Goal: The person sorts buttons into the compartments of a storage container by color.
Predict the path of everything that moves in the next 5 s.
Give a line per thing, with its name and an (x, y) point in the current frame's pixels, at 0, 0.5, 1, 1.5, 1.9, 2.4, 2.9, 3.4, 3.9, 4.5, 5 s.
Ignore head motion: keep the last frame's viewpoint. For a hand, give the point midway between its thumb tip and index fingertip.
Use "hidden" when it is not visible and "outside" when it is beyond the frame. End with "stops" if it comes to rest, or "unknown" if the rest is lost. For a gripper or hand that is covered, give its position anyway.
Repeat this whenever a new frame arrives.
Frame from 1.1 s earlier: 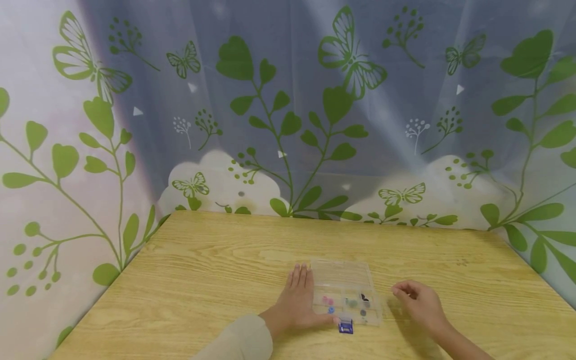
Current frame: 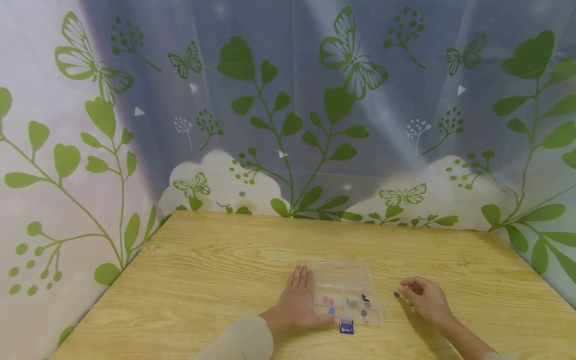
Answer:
small dark gray button: (397, 294) (397, 294) (396, 295) (396, 294) (397, 294) (397, 294) (396, 292) (395, 292) (393, 295) (389, 295) (383, 297)
right hand: (394, 281) (391, 285) (391, 288) (392, 289) (393, 289) (393, 288) (393, 287) (393, 287) (390, 289) (386, 289) (381, 291)

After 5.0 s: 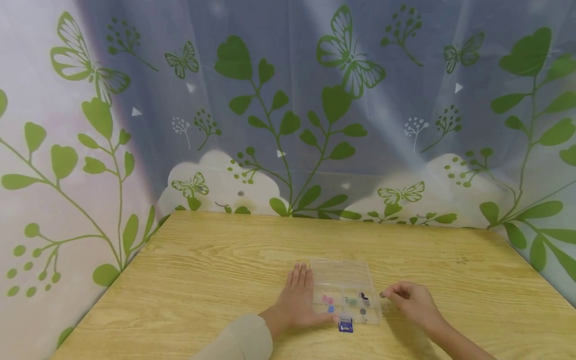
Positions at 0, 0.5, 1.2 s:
small dark gray button: (382, 295) (375, 299) (371, 305)
right hand: (380, 289) (373, 293) (370, 302)

